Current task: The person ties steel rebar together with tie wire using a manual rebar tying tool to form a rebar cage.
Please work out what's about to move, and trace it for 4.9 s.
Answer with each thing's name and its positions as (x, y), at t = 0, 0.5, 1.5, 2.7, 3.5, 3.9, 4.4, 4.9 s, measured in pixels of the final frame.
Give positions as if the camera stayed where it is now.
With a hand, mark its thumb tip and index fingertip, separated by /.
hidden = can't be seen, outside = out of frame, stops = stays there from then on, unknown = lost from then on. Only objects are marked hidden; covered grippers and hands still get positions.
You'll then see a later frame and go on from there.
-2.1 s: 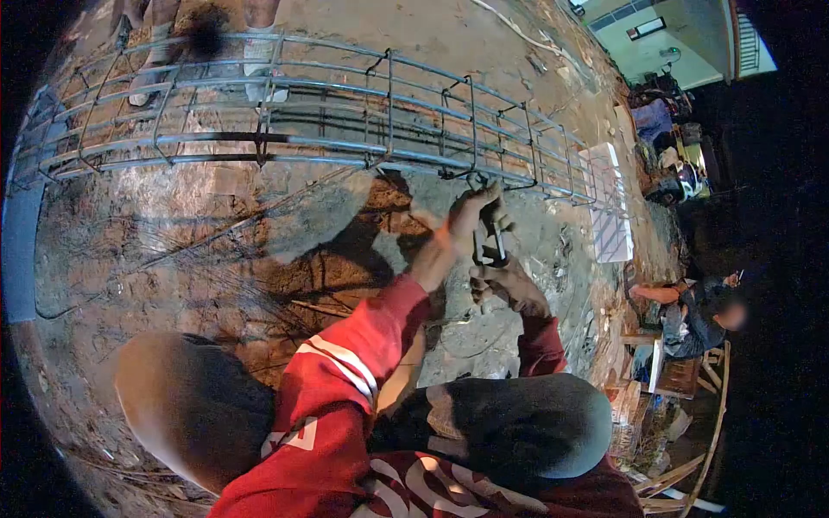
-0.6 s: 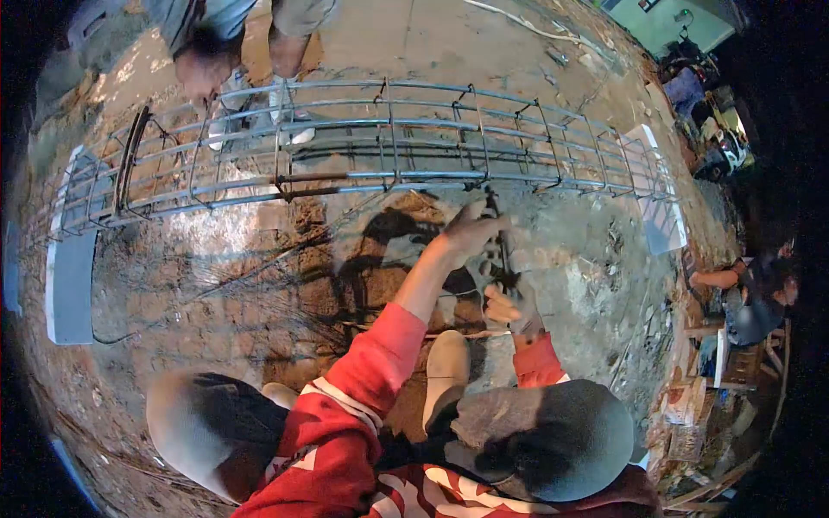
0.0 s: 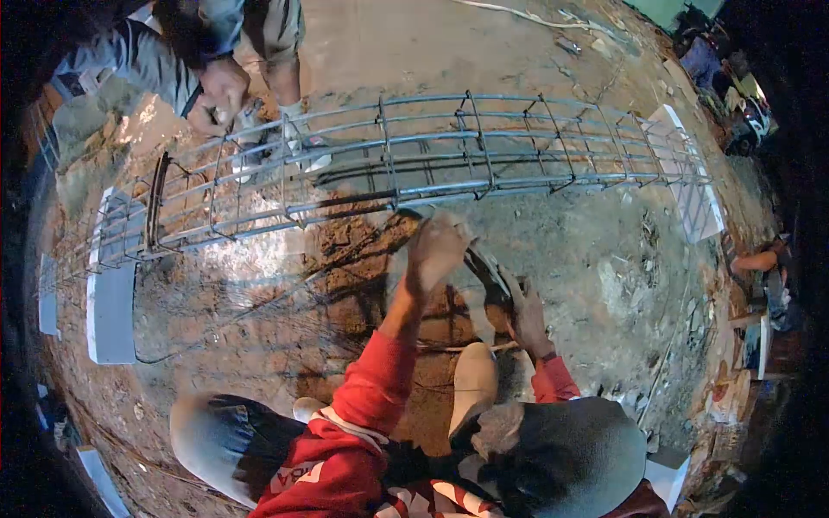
steel rebar tying pincers: (486, 269) (477, 286) (462, 303) stops
length of thin tie wire: (459, 233) (489, 241) (435, 222) (400, 191) (394, 139) (390, 150) (381, 151) (394, 127)
left hand: (465, 235)/(455, 232) (483, 229)/(485, 233) (414, 133)/(428, 162) (363, 148)/(367, 164) (355, 130)/(362, 137) (377, 132)/(362, 135) (371, 129)/(349, 124) (395, 137)/(380, 130)
right hand: (510, 304)/(507, 269) (517, 282)/(517, 265) (465, 266)/(451, 270) (424, 208)/(414, 186) (415, 172)/(419, 171) (392, 188)/(400, 173) (385, 194)/(399, 163) (397, 141)/(414, 132)

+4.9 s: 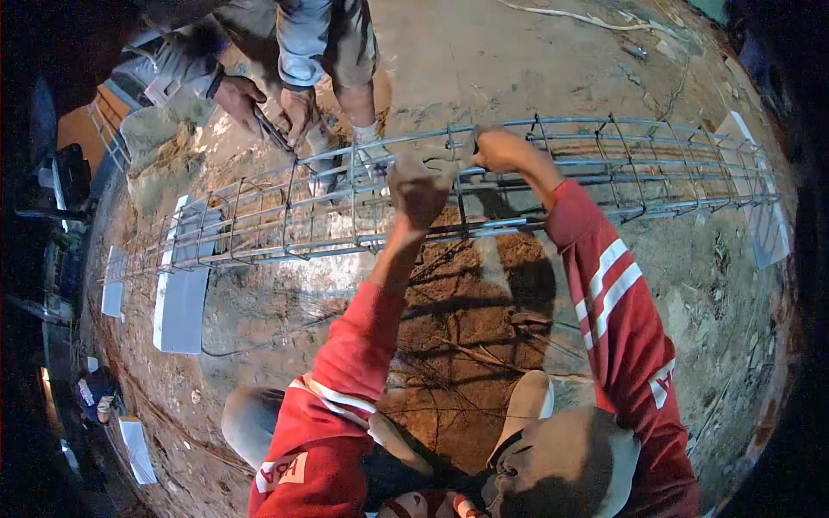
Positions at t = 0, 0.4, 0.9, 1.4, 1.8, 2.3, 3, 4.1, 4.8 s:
length of thin tie wire: (464, 153) (470, 172) (488, 185) (503, 204) (511, 256) (549, 277) (494, 212) (472, 189) (479, 206)
left hand: (463, 166)/(448, 159) (450, 163)/(433, 159) (461, 163)/(446, 156) (454, 159)/(441, 158) (457, 165)/(446, 164) (458, 161)/(446, 157) (455, 167)/(439, 164) (455, 161)/(424, 145) (455, 176)/(448, 172)
right hand: (469, 166)/(486, 156) (488, 196)/(490, 189) (499, 190)/(510, 181) (529, 232)/(544, 223) (546, 303)/(554, 287) (582, 338)/(583, 323) (505, 233)/(511, 202) (471, 198)/(481, 189) (550, 337)/(559, 304)

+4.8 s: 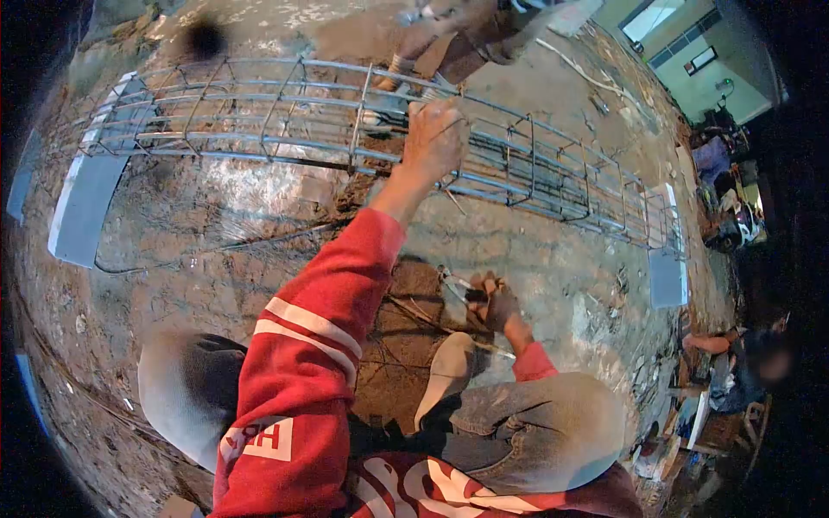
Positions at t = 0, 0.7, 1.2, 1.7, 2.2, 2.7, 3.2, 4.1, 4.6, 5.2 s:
steel rebar tying pincers: (461, 291) (521, 314) (528, 120) (497, 98) (488, 127) (500, 171) (494, 153) (526, 139) (518, 118) (513, 128)
length of thin tie wire: (477, 162) (528, 260) (510, 273) (521, 261) (528, 216) (528, 198) hidden hidden hidden hidden
left hand: (464, 130)/(462, 124) (526, 194)/(536, 170) (511, 193)/(517, 157) (517, 197)/(527, 163) (502, 119)/(511, 151) (508, 114)/(519, 119) (503, 109)/(513, 113) (504, 110)/(511, 118) (496, 96)/(506, 103) (481, 103)/(493, 114)
right hand: (476, 305)/(488, 277) (510, 321)/(514, 303) (583, 136)/(550, 118) (554, 103)/(513, 97) (526, 162)/(513, 128) (516, 186)/(520, 185) (525, 186)/(539, 178) (589, 160)/(570, 128) (566, 141)/(568, 108) (575, 158)/(576, 130)

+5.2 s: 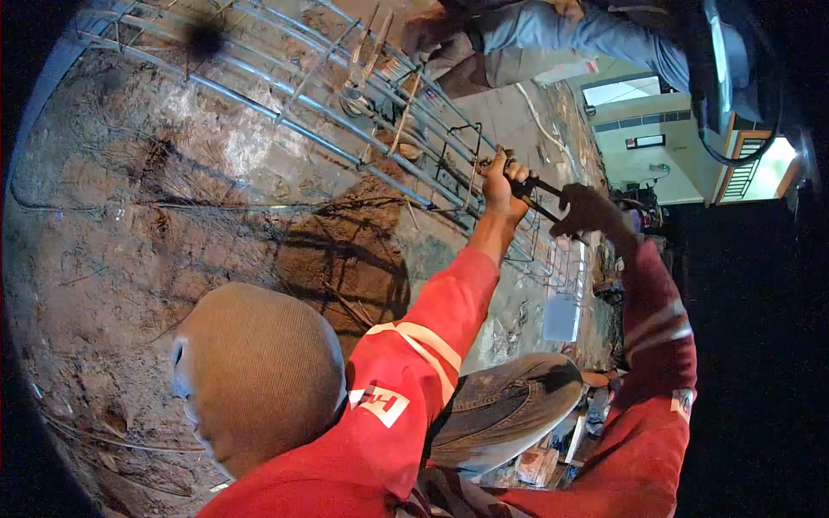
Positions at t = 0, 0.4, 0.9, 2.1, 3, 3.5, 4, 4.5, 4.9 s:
steel rebar tying pincers: (541, 197) (544, 174) (544, 182) (541, 231) (519, 290) (411, 315) (404, 311) stops
length of thin tie wire: hidden hidden hidden (562, 201) (516, 337) (517, 322) (539, 301) (560, 296) (531, 291)
left hand: (497, 147)/(502, 161) (500, 155)/(504, 151) (498, 145)/(505, 150) (528, 184)/(523, 185) (541, 298)/(537, 294) (466, 305)/(466, 296) (570, 301)/(560, 289) (573, 266)/(565, 269) (531, 280)/(524, 277)
right hand: (559, 226)/(565, 204) (565, 184)/(574, 171) (565, 219)/(570, 204) (542, 244)/(558, 216) (512, 356)/(511, 356) (538, 329)/(535, 328) (544, 318)/(544, 307) (556, 329)/(558, 317) (531, 302)/(528, 294)

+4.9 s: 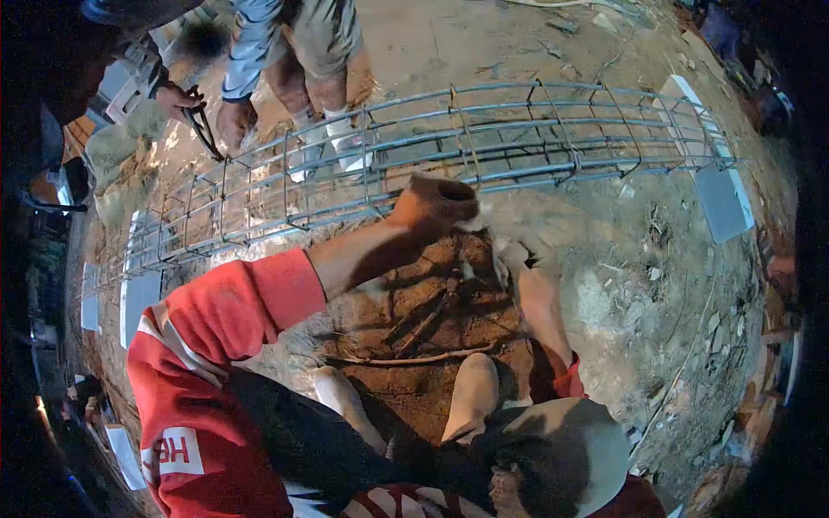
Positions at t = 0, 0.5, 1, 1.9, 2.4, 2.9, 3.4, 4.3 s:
length of thin tie wire: (499, 227) (443, 197) (355, 144) (368, 127) (361, 157) (365, 157) (382, 134) (380, 144)
left hand: (476, 213)/(471, 215) (404, 166)/(407, 176) (356, 143)/(347, 150) (359, 141)/(353, 143) (362, 133)/(346, 143) (360, 138)/(349, 145) (370, 143)/(356, 151) (371, 140)/(361, 140)
right hand: (507, 245)/(499, 234) (468, 213)/(469, 202) (357, 198)/(361, 185) (382, 129)/(390, 124) (373, 209)/(370, 178) (379, 206)/(372, 185) (402, 124)/(405, 121) (380, 179)/(393, 164)

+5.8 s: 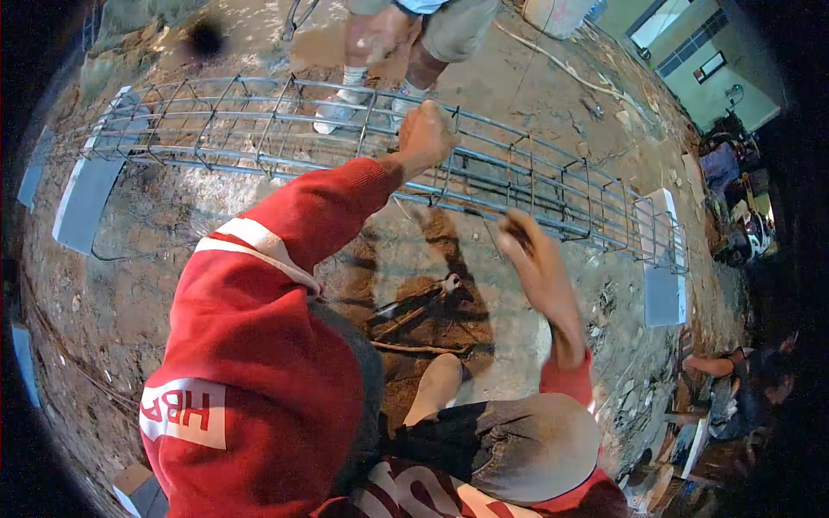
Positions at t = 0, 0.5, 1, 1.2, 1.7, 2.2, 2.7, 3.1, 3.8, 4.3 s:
steel rebar tying pincers: (417, 304) (417, 304) (417, 304) (417, 304) (417, 304) (415, 305) (502, 281) (526, 172) (528, 131) (520, 171)
length of thin tie wire: (479, 194) (463, 151) (526, 97) (521, 94) (507, 88) (512, 103) (517, 119) (520, 132) (469, 132) hidden
left hand: (454, 140)/(436, 124) (450, 155)/(444, 143) (458, 142)/(451, 119) (450, 131)/(433, 117) (458, 144)/(454, 129) (471, 149)/(456, 141) (442, 153)/(435, 136) (437, 148)/(431, 145) (443, 144)/(437, 145) (442, 149)/(439, 147)
right hand: (502, 240)/(508, 219) (474, 165)/(475, 164) (495, 136)/(503, 134) (482, 160)/(490, 157) (418, 291)/(428, 285) (438, 292)/(435, 300) (530, 242)/(508, 240) (526, 189)/(516, 173) (500, 138)/(491, 115) (490, 185)/(502, 178)

